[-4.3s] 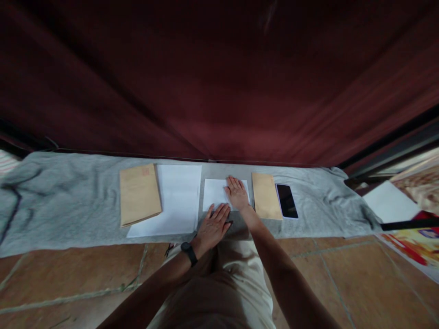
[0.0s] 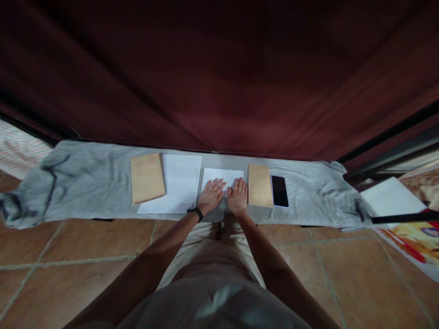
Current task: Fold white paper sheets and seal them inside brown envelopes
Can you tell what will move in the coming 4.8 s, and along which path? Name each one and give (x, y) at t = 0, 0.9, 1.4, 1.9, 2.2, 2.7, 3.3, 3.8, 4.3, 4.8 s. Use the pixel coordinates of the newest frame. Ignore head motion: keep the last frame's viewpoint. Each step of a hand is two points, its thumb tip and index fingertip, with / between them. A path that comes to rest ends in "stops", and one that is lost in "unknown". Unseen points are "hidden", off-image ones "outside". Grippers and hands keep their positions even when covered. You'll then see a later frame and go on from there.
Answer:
left hand: (222, 193)/(225, 185) (217, 197)/(219, 186) (226, 184)/(224, 174) (219, 182)/(222, 173) (220, 182)/(222, 173) (216, 188)/(214, 177) (214, 210)/(215, 197) (220, 208)/(221, 196) (224, 213)/(224, 198) (223, 213)/(225, 198)
right hand: (230, 189)/(237, 180) (225, 205)/(231, 193) (225, 205)/(232, 193) (222, 186)/(223, 178) (227, 180)/(229, 172) (229, 179)/(234, 170) (227, 183)/(229, 173) (225, 203)/(224, 192) (228, 208)/(229, 195) (229, 210)/(233, 196)

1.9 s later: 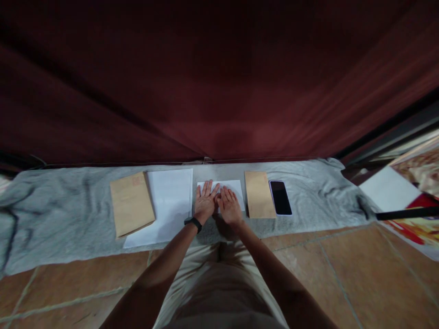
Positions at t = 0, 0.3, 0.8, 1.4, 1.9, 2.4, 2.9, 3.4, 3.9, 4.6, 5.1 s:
left hand: (216, 196)/(218, 185) (217, 196)/(218, 185) (214, 204)/(210, 191) (214, 230)/(213, 214) (220, 227)/(220, 213) (225, 232)/(223, 214) (224, 231)/(224, 214) (229, 224)/(232, 210) (249, 213)/(249, 207) (251, 212)/(250, 208) (249, 211)/(251, 204)
right hand: (219, 201)/(220, 191) (224, 192)/(226, 183) (227, 191)/(231, 181) (225, 196)/(225, 185) (225, 220)/(222, 207) (229, 225)/(228, 210) (230, 228)/(233, 212) (251, 217)/(251, 201) (262, 228)/(265, 213) (269, 226)/(269, 213) (264, 223)/(263, 209)

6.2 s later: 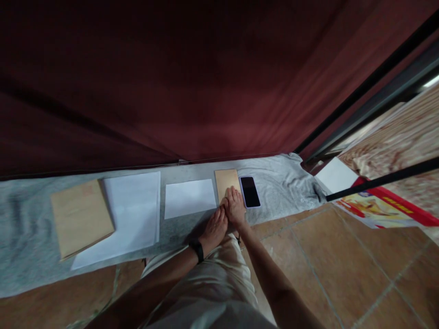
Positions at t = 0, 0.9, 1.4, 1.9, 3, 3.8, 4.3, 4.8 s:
folded white paper sheet: (191, 198) (190, 198) (189, 199) (190, 198) (191, 198) (187, 177) (188, 197) (188, 207)
left hand: (223, 222)/(228, 212) (188, 206)/(188, 193) (196, 197)/(194, 186) (189, 193)/(188, 182) (194, 186)/(195, 182) (173, 173)/(171, 175) (173, 196)/(171, 196) (172, 203)/(171, 196)
right hand: (227, 200)/(228, 189) (192, 212)/(194, 199) (194, 212)/(195, 199) (192, 212)/(194, 199) (194, 229)/(192, 216) (207, 212)/(210, 200) (203, 199)/(203, 191) (194, 216)/(193, 204)

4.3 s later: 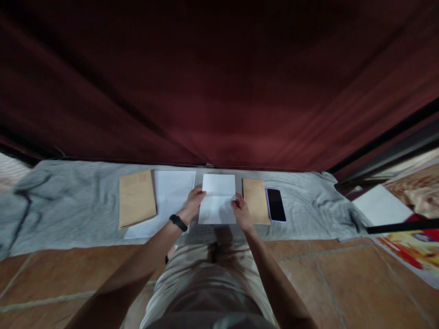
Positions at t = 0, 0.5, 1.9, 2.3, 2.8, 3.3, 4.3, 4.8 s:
folded white paper sheet: (218, 197) (216, 206) stops
left hand: (208, 193)/(205, 193) (204, 200)/(203, 193) (216, 201)/(214, 190) (211, 203)/(209, 190) (216, 219)/(216, 206) (211, 221)/(207, 208) (208, 199)/(206, 195) (210, 200)/(209, 199)
right hand: (232, 202)/(232, 194) (221, 216)/(221, 204) (222, 197)/(224, 188) (224, 195)/(229, 186) (220, 206)/(223, 196) (225, 227)/(231, 213) (220, 222)/(226, 209) (220, 222)/(224, 209)

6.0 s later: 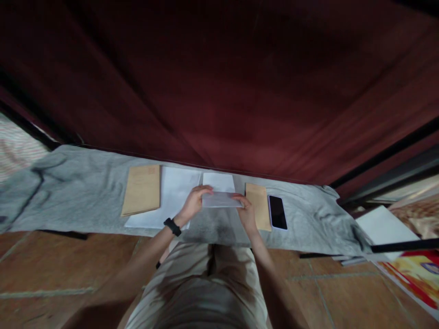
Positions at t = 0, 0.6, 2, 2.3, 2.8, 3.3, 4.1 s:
folded white paper sheet: (220, 193) (217, 208) stops
left hand: (208, 198)/(213, 196) (206, 229)/(212, 225) (203, 206)/(201, 208) (203, 204)/(201, 204) (204, 201)/(201, 200) stops
right hand: (237, 206)/(231, 200) (232, 231)/(225, 225) (230, 210)/(230, 212) (229, 207)/(230, 209) (229, 203)/(232, 205) (228, 201)/(231, 202) (217, 209)/(219, 199)

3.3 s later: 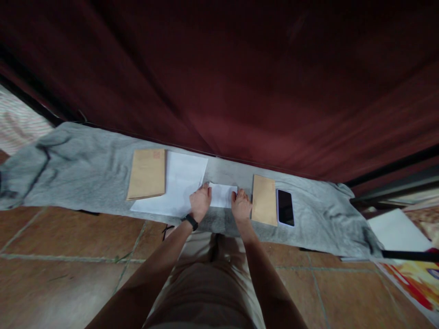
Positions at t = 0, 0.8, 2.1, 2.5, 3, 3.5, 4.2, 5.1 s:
left hand: (210, 189)/(207, 188) (209, 189)/(207, 188) (220, 210)/(221, 198) (217, 209)/(221, 198) (218, 204)/(218, 191) (221, 204)/(217, 190) (217, 202)/(215, 190) (226, 193)/(228, 184)
right hand: (235, 192)/(237, 193) (222, 200)/(226, 189) (224, 202)/(225, 189) (221, 201)/(220, 191) (225, 200)/(229, 188) (229, 201)/(236, 190) (226, 213)/(230, 200) (229, 217)/(232, 204)

